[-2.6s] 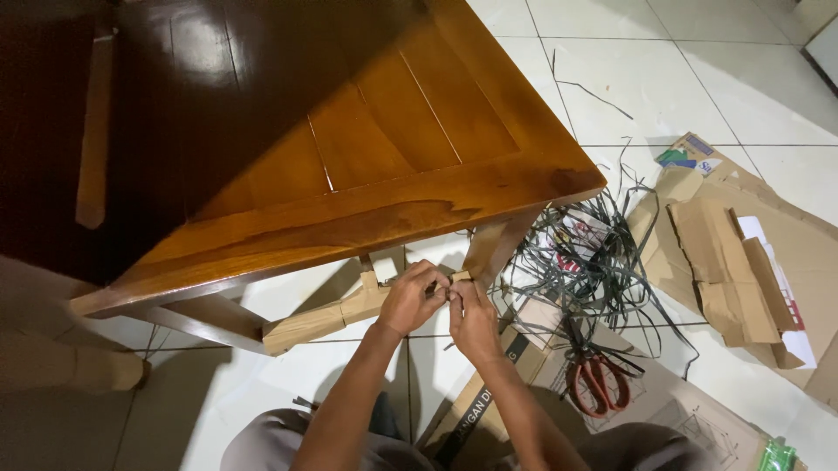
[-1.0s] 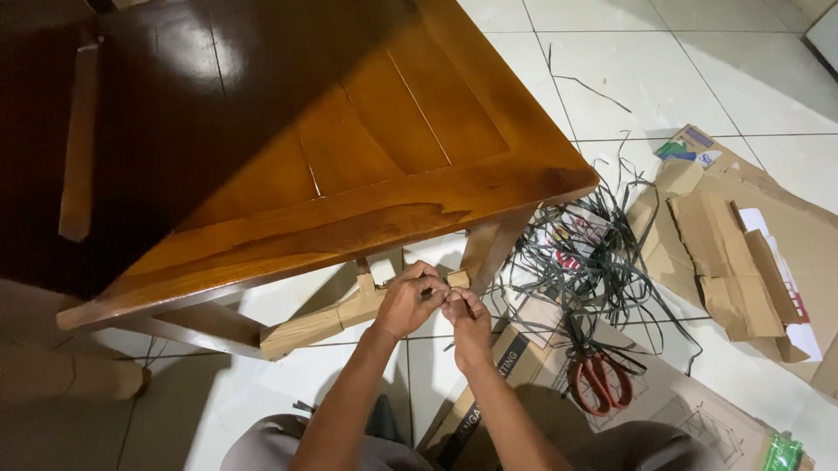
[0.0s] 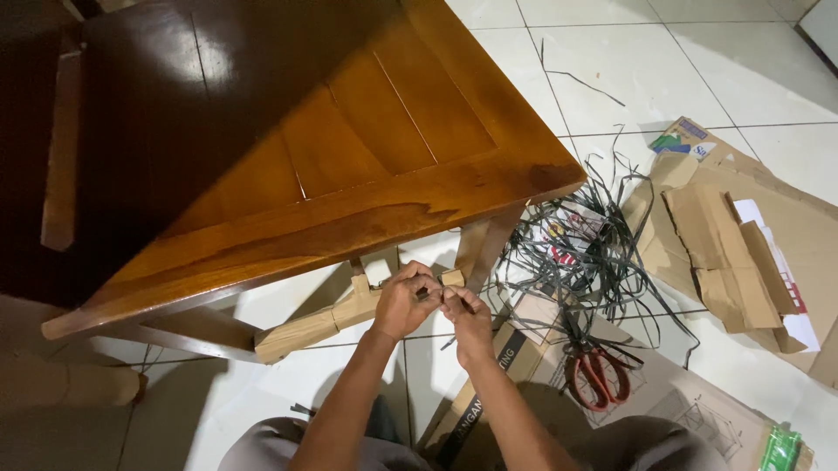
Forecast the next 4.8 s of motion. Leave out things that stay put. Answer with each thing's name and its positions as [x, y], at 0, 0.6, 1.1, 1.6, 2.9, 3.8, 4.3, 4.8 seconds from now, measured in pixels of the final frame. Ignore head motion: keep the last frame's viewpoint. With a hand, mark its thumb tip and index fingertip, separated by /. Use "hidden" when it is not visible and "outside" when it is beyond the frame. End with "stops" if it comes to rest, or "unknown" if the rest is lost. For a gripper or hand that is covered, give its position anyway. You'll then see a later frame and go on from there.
black plastic string: hidden hidden hidden hidden hidden [594, 293] [554, 269] [539, 275]
left hand: [438, 292]/[437, 293] [433, 286]/[435, 289] [432, 285]/[434, 286] [434, 286]/[434, 287] [456, 322]/[454, 298] [520, 393]/[520, 378] [515, 384]/[520, 371] [526, 375]/[525, 371]
right hand: [446, 290]/[444, 289] [453, 299]/[443, 302] [451, 306]/[444, 309] [452, 305]/[448, 310] [540, 335]/[545, 346] [603, 289]/[594, 285] [552, 275]/[541, 262] [554, 297]/[529, 269]

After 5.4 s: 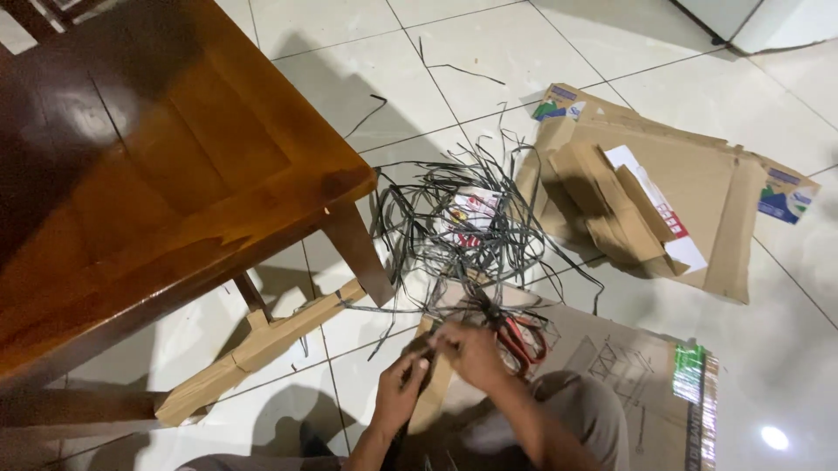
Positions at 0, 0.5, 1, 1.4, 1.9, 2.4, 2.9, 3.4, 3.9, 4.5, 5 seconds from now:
black plastic string: [432, 343] [403, 384] [453, 359] [448, 345] [421, 363] [422, 369] [442, 377] [447, 395] [419, 334] [467, 378] [441, 375]
left hand: [425, 361]/[432, 348] [382, 356]/[396, 352] [441, 409]/[447, 408] [454, 413]/[458, 403] [411, 358]/[423, 369] [413, 364]/[414, 361] [433, 395]/[439, 386] [413, 366]/[440, 359] [352, 359]/[369, 362] [424, 406]/[433, 414] [366, 399]/[369, 418]
right hand: [433, 339]/[433, 345] [415, 403]/[424, 408] [463, 334]/[464, 334] [452, 317]/[446, 294] [432, 374]/[421, 371] [435, 369]/[435, 361] [461, 369]/[452, 357] [462, 418]/[457, 418] [539, 329]/[534, 329] [550, 306]/[540, 303] [554, 308]/[559, 301]

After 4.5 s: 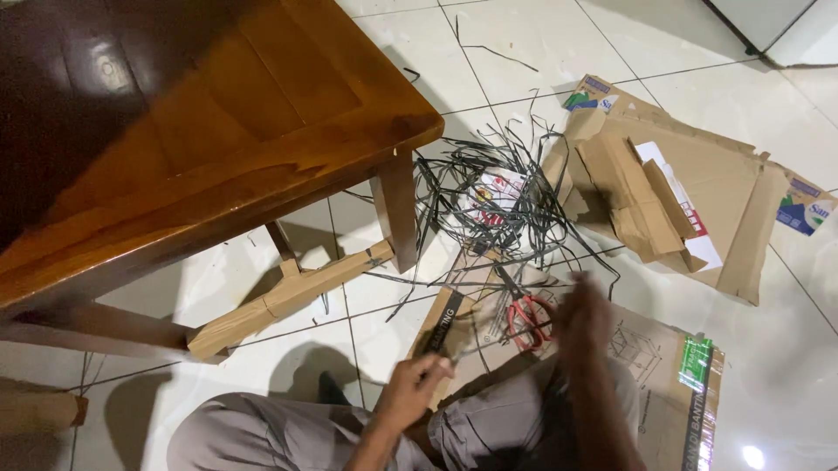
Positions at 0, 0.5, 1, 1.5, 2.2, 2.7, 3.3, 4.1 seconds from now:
black plastic string: [491, 343] [464, 340] [386, 361] [465, 332] [400, 363] [389, 325] [356, 303] [315, 276]
left hand: [447, 365]/[454, 375] [392, 354]/[394, 371] [255, 364]/[277, 377] [420, 362]/[425, 367] [380, 341]/[401, 353] [371, 340]/[361, 323] [319, 295]/[316, 271] [308, 282]/[301, 263]
right hand: [579, 281]/[569, 278] [577, 287]/[582, 282] [451, 361]/[439, 360] [572, 250]/[559, 251] [411, 375]/[405, 372] [400, 316]/[387, 318] [354, 310]/[356, 302] [313, 265]/[317, 267]

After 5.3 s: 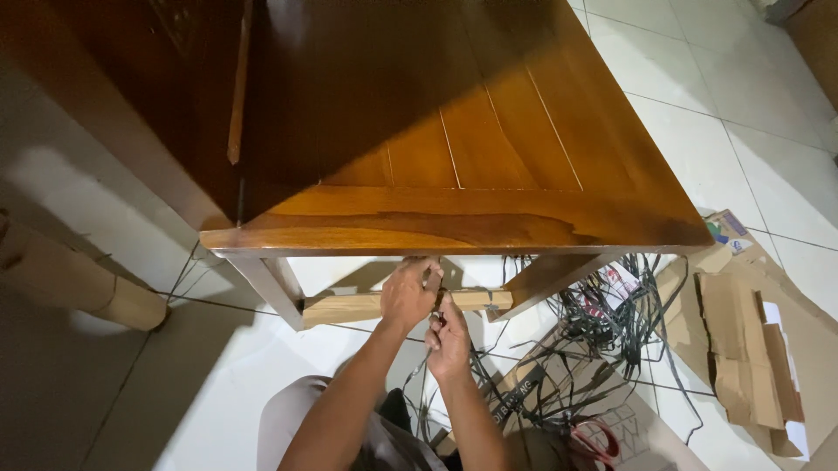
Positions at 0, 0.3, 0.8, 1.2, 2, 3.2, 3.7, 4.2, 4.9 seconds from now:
black plastic string: [439, 298] [438, 299] [443, 306] [445, 306] [455, 306] [452, 303] [448, 301] [454, 303] [446, 307]
left hand: [437, 274]/[437, 274] [438, 271]/[439, 270] [445, 284]/[443, 292] [451, 291]/[446, 295] [455, 305]/[456, 304] [454, 304]/[452, 306] [449, 287]/[453, 295] [457, 294]/[462, 291] [444, 269]/[449, 274]
right hand: [445, 296]/[442, 305] [449, 306]/[441, 311] [448, 322]/[440, 326] [448, 324]/[441, 327] [449, 312]/[445, 305] [457, 311]/[456, 307] [449, 312]/[453, 310] [456, 308]/[453, 316] [452, 334]/[444, 325]

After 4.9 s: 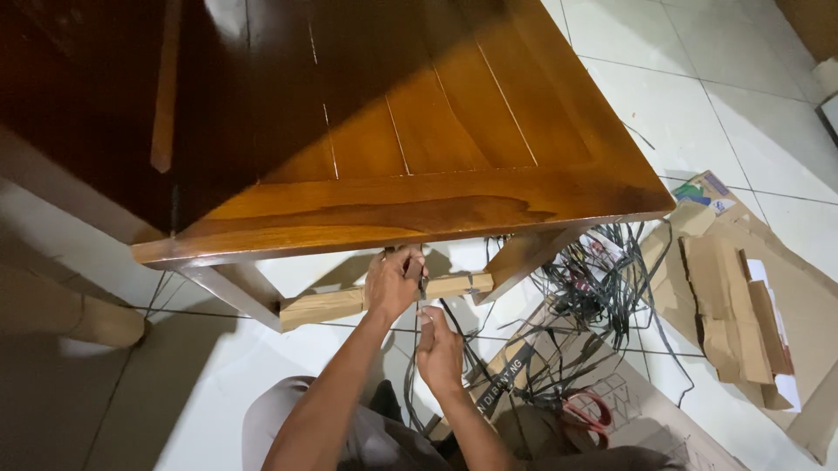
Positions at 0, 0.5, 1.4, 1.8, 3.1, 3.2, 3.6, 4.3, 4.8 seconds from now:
left hand: [416, 258]/[422, 262] [417, 262]/[422, 268] [419, 275]/[420, 277] [420, 279]/[421, 274] [419, 291]/[420, 290] [419, 292]/[420, 290] [416, 291]/[416, 291] [418, 286]/[424, 288] [414, 295]/[414, 298]
right hand: [430, 322]/[422, 314] [427, 328]/[421, 306] [437, 308]/[431, 292] [418, 294]/[420, 285] [424, 296]/[421, 288] stops

